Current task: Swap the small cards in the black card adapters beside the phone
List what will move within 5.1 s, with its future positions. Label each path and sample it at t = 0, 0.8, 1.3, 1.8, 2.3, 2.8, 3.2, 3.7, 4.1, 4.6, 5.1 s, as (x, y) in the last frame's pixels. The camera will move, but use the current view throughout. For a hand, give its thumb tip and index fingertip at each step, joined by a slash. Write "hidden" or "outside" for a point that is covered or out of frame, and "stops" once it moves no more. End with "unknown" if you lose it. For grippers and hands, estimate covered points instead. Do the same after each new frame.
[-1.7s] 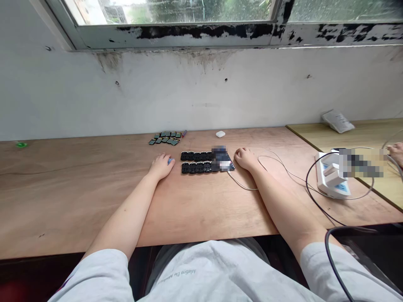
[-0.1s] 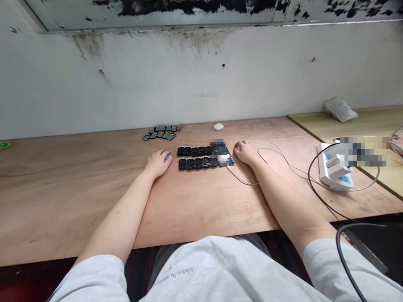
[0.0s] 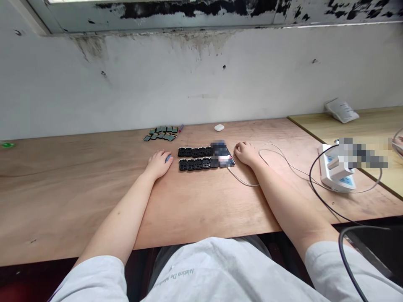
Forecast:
black card adapter: (208, 151) (208, 151) (207, 150) (210, 152) (216, 176) (204, 183) (196, 181) stops
left hand: (171, 157)/(170, 153) (169, 159)/(169, 158) (165, 155)/(166, 155) (164, 155)/(166, 154) (165, 156)/(166, 153) (192, 170)/(192, 169) (190, 170)/(190, 172) (194, 177)/(196, 179) (195, 177)/(198, 180) (195, 185)/(199, 181) (193, 184)/(198, 182)
right hand: (237, 149)/(236, 148) (236, 149)/(235, 147) (205, 165)/(204, 157) (206, 165)/(206, 159) (208, 165)/(213, 169) (209, 184)/(204, 187) (200, 185)/(198, 184) (200, 185)/(201, 182) stops

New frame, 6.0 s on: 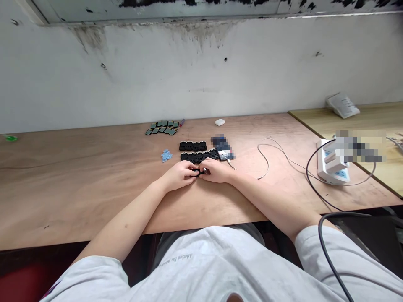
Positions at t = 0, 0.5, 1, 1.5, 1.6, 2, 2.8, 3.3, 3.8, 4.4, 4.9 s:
black card adapter: (200, 172) (201, 172) (173, 143) (183, 146) stops
black card adapter: (214, 154) (214, 154) (213, 155) (212, 155) (212, 155) (212, 156) (196, 172) stops
small blue card: hidden hidden hidden hidden hidden hidden hidden (187, 166) (196, 170) hidden hidden
left hand: (196, 178)/(201, 176) (196, 175)/(200, 175) (176, 145)/(174, 145) (179, 148)/(183, 148) (174, 149)/(178, 146) (168, 155)/(169, 152) (167, 156)/(169, 156) (185, 168)/(188, 169) (196, 170)/(198, 171) (196, 176)/(200, 172) (196, 175)/(201, 172)
right hand: (203, 176)/(202, 174) (202, 175)/(201, 173) (204, 166)/(201, 166) (208, 158)/(208, 159) (211, 156)/(211, 156) (208, 157)/(211, 160) (202, 176)/(197, 175) (203, 176)/(199, 176) (203, 176)/(199, 173) (202, 176)/(202, 174) (203, 175)/(203, 175)

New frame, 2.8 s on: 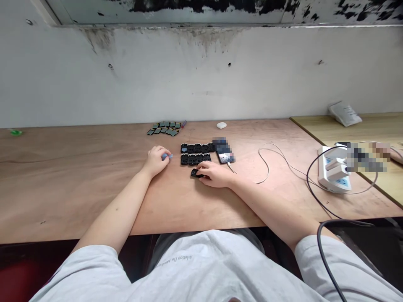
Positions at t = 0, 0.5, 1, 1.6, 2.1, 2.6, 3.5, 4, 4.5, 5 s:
black card adapter: (196, 174) (197, 173) (200, 173) (198, 173) (198, 174) (198, 172) (177, 162) (183, 160) stops
small blue card: hidden (187, 168) (196, 172) hidden hidden hidden (177, 162) (183, 162) stops
left hand: (167, 157)/(170, 156) (185, 169)/(188, 170) (196, 171)/(198, 172) (196, 177)/(200, 173) (195, 177)/(201, 174) (195, 176)/(199, 176) (182, 163)/(178, 164) (184, 164)/(183, 163) (177, 158)/(179, 159) (162, 154)/(165, 152)
right hand: (201, 178)/(196, 177) (202, 178)/(199, 178) (202, 178)/(199, 175) (201, 178)/(202, 175) (202, 177)/(203, 176) (203, 178)/(203, 176) (204, 168)/(201, 168) (205, 163)/(205, 159) (204, 160)/(206, 154) (206, 158)/(209, 158)

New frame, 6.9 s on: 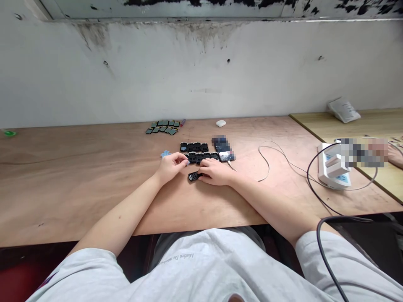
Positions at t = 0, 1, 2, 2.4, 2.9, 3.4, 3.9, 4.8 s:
black card adapter: (194, 176) (197, 175) (199, 172) stops
small blue card: (188, 163) (195, 174) (197, 173) stops
left hand: (187, 161)/(186, 161) (195, 176)/(197, 176) (196, 176)/(200, 175) (193, 172)/(199, 171) stops

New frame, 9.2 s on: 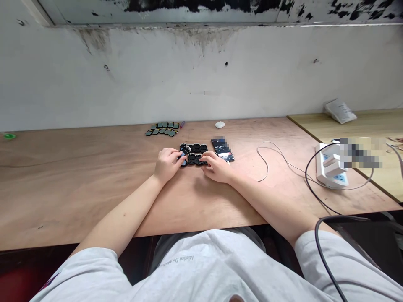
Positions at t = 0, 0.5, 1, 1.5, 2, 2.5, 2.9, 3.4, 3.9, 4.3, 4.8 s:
black card adapter: (183, 154) (176, 150) (175, 152) (177, 150) (177, 149) (180, 148) (181, 149) stops
left hand: (184, 157)/(183, 155) (176, 153)/(174, 154) (175, 155)/(173, 156) (178, 155)/(178, 154) (179, 156)/(179, 152) (183, 157)/(181, 151) (184, 158)/(182, 151) (184, 158)/(182, 151) (190, 167)/(186, 160) (190, 166)/(185, 160) (171, 154)/(170, 152)
right hand: (204, 168)/(199, 162) (203, 170)/(201, 169) (203, 170)/(201, 170) (203, 170)/(201, 170) (203, 171)/(200, 171) (207, 162)/(209, 165) stops

